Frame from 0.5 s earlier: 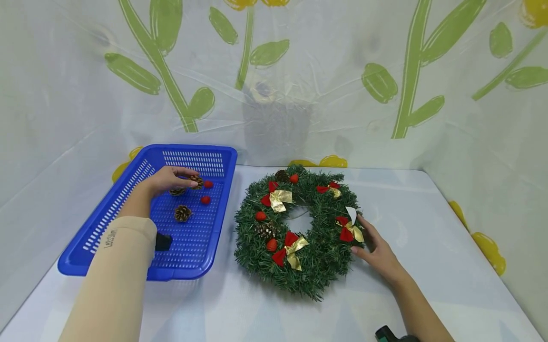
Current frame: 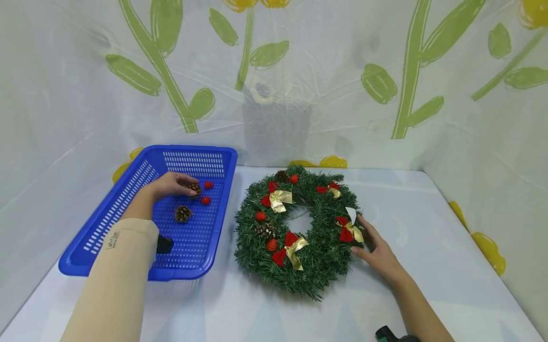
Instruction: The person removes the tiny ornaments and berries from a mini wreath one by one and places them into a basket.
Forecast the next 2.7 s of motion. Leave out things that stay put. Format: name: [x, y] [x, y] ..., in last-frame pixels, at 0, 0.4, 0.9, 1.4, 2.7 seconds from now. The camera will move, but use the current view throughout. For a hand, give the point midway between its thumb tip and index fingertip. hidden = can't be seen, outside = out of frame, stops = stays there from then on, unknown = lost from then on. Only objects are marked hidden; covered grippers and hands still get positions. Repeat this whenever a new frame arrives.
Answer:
brown pine cone: [194, 189] [192, 193] [187, 199] [187, 199] hidden
left hand: [194, 189] [190, 189] [189, 177] [193, 157] [253, 138]

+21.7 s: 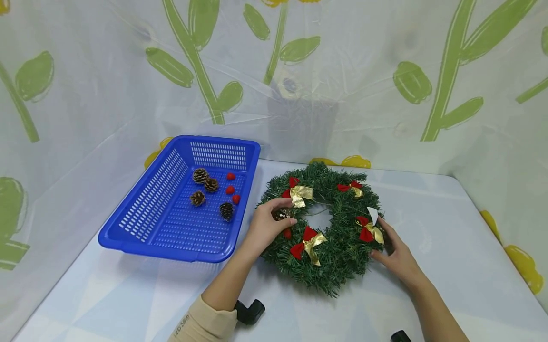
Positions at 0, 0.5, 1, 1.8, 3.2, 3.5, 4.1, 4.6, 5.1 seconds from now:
white-tipped pine cone: [283, 214] [284, 205] [284, 201] [280, 199] [240, 182] [235, 178] [220, 162] [215, 173] [220, 188]
left hand: [293, 211] [290, 202] [289, 199] [285, 198] [246, 185] [240, 179] [227, 160] [220, 176] [222, 191]

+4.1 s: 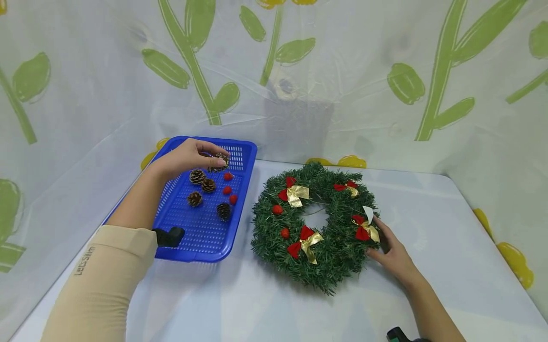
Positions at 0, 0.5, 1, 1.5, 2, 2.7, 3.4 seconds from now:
white-tipped pine cone: [218, 162] [213, 174] [217, 188] [220, 199] stops
left hand: [224, 160] [217, 177] [219, 191] [216, 194] [221, 181] [233, 155] [260, 145]

